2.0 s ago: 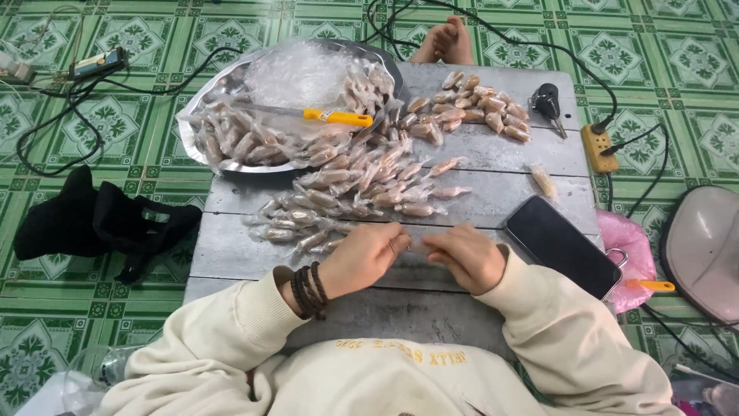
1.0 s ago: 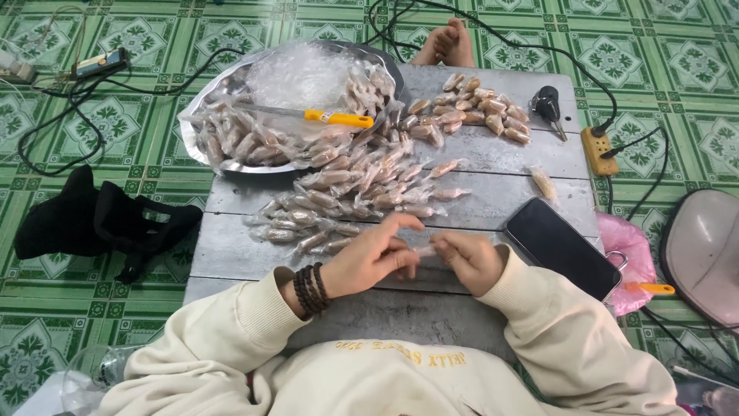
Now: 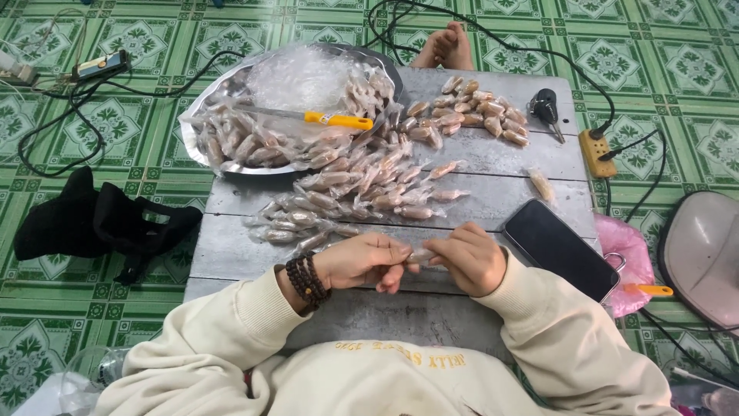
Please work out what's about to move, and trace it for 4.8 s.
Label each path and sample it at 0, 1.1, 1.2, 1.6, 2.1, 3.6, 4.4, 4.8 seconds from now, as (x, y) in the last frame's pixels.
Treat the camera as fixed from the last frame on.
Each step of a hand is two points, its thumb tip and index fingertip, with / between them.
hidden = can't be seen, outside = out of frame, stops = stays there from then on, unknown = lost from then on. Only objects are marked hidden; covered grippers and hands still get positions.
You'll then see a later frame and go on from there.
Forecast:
left hand: (407, 247)/(410, 268) (407, 258)/(409, 257) (407, 265)/(406, 250) (403, 282)/(417, 265) (407, 263)/(406, 249) (366, 199)/(361, 183) (330, 181)/(327, 170) (323, 176)/(327, 167)
right hand: (430, 264)/(428, 243) (438, 257)/(436, 238) (439, 256)/(435, 247) (438, 267)/(431, 283) (432, 270)/(413, 265) (431, 263)/(421, 271) (428, 273)/(420, 280) unknown

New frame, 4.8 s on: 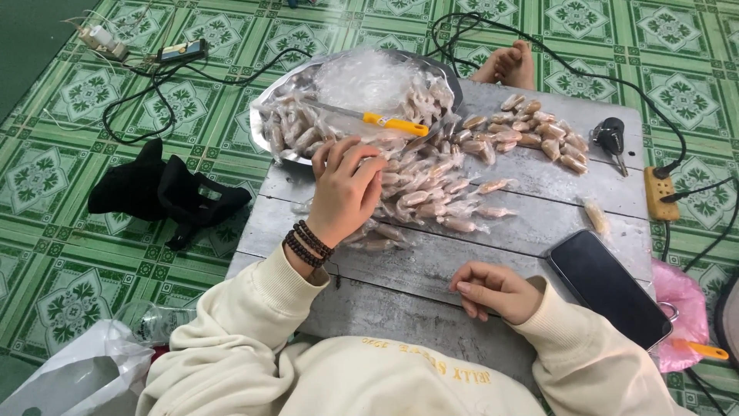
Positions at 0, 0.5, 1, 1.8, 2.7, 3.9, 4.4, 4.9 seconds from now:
pale tan wrapped candy: (596, 217) (596, 217) (596, 217) (596, 217) (572, 218) (474, 243) (466, 259) (467, 259)
left hand: (377, 175)/(382, 166) (370, 153)/(372, 143) (361, 107)/(359, 90) (459, 291)/(474, 270) (444, 284)/(455, 277) (457, 259)/(463, 218) (455, 252)/(457, 241) (452, 246)/(464, 241)

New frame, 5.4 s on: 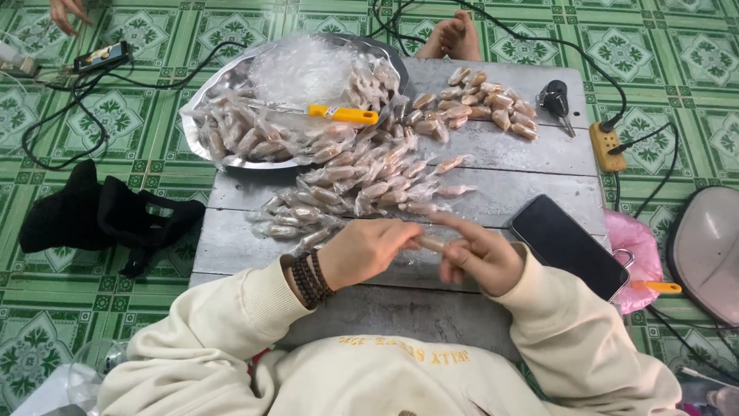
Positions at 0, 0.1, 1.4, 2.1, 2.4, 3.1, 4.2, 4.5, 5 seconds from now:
pale tan wrapped candy: (430, 243) (430, 244) (430, 245) (444, 250) (509, 182) (546, 176) stops
clear plastic wrapper: (446, 254) (446, 254) (446, 254) (446, 254) (446, 254) (446, 245) (422, 245) (425, 246) (431, 241)
left hand: (406, 243)/(421, 230) (409, 246)/(416, 239) (407, 254)/(420, 232) (418, 267)/(436, 243) (413, 250)/(421, 221) (413, 267)/(419, 257) (411, 265)/(408, 243) (406, 253)/(410, 241) (405, 246)/(418, 232)
right hand: (455, 251)/(431, 243) (452, 253)/(436, 228) (453, 250)/(434, 255) (460, 240)/(451, 264) (521, 197)/(512, 203) (573, 154)/(578, 134) (435, 249)/(433, 230) (439, 268)/(432, 230) (441, 245)/(437, 234)

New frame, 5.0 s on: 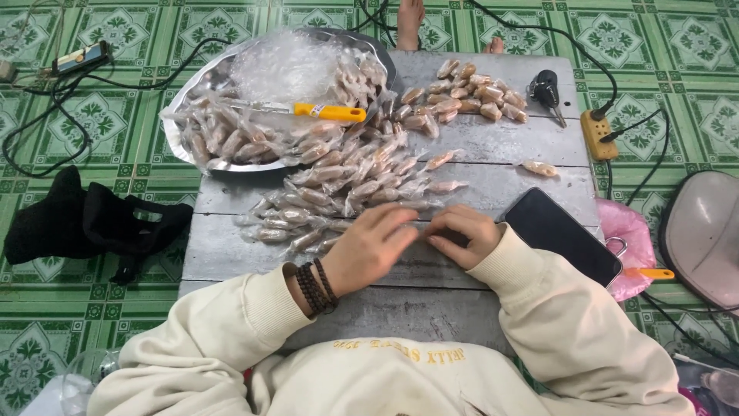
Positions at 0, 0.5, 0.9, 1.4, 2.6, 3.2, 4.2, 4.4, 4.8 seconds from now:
clear plastic wrapper: (423, 240) (430, 233) (429, 234) (427, 234) (423, 233) (426, 231) (425, 227) (428, 224) (426, 217)
left hand: (397, 246)/(409, 231) (408, 252)/(424, 237) (410, 243)/(423, 229) (414, 244)/(420, 231) (408, 245)/(418, 227) (416, 242)/(415, 234) (417, 240)/(417, 213) (412, 237)/(419, 223) (416, 232)/(421, 213)
right hand: (434, 243)/(430, 231) (437, 243)/(430, 216) (446, 244)/(445, 228) (439, 244)/(440, 232) (437, 245)/(439, 235) (439, 239)/(439, 228) (440, 236)/(436, 223) (439, 234)/(437, 223) (443, 236)/(436, 214)

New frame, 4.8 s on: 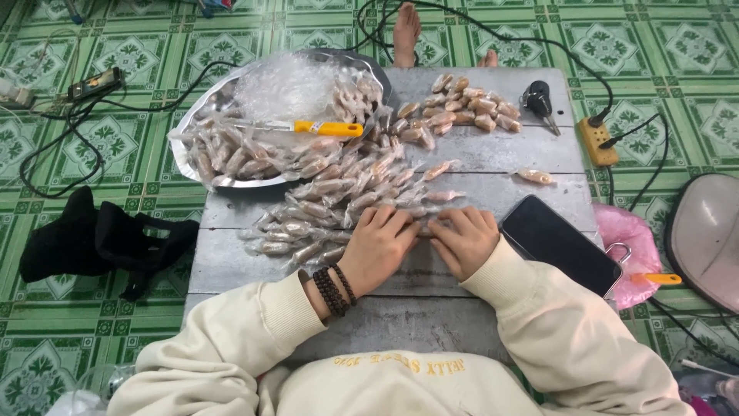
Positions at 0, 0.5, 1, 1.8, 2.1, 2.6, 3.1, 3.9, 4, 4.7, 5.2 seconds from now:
brown candy piece: (423, 228) (424, 222) (428, 222) (425, 248) (420, 254) (424, 248) (424, 262) (426, 261) (421, 252) (416, 258) (420, 251)
clear plastic wrapper: (423, 228) (424, 222) (428, 222) (425, 248) (420, 254) (424, 248) (424, 262) (426, 261) (421, 252) (416, 258) (420, 251)
left hand: (413, 242)/(417, 223) (408, 235)/(412, 215) (412, 235)/(410, 222) (406, 253)/(406, 252) (410, 256)/(412, 249) (410, 256)/(405, 243) (413, 279)/(426, 255) (412, 272)/(420, 254) (407, 258)/(413, 234) (403, 254)/(404, 270) (405, 257)/(406, 243)
right hand: (440, 245)/(433, 224) (441, 239)/(434, 216) (441, 242)/(434, 211) (438, 259)/(430, 235) (441, 260)/(432, 245) (441, 259)/(431, 235) (439, 262)/(437, 272) (442, 248)/(435, 270) (445, 250)/(437, 266) (433, 265)/(422, 246) (445, 251)/(424, 253)

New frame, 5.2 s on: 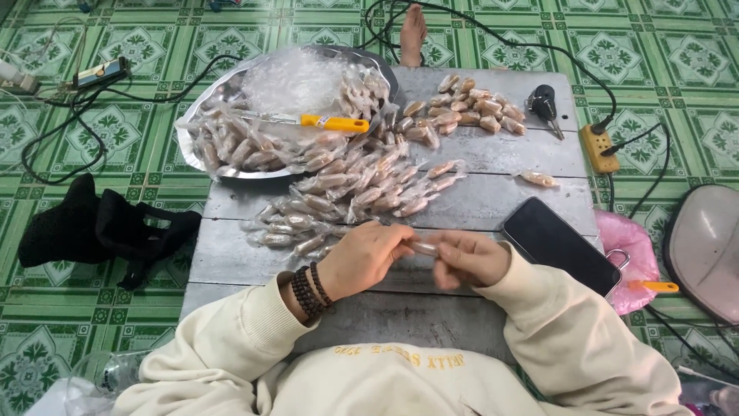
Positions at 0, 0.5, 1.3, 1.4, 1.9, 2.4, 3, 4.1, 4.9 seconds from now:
brown candy piece: (423, 247) (417, 253) (425, 267) (425, 263) (422, 266) (426, 252) hidden hidden hidden
clear plastic wrapper: (423, 247) (417, 253) (425, 267) (425, 263) (422, 266) (426, 252) hidden hidden hidden
left hand: (408, 252)/(410, 238) (403, 251)/(402, 264) (411, 277)/(417, 258) (411, 269)/(415, 254) (406, 260)/(407, 278) (411, 265)/(422, 247) (379, 208)/(375, 192) (385, 223)/(386, 216) (324, 171)/(311, 144)
right hand: (447, 249)/(425, 250) (430, 264)/(421, 237) (439, 258)/(435, 279) (441, 256)/(431, 275) (431, 277)/(423, 248) (438, 255)/(435, 240) (437, 241)/(433, 232) (430, 257)/(427, 250) (430, 258)/(427, 250)

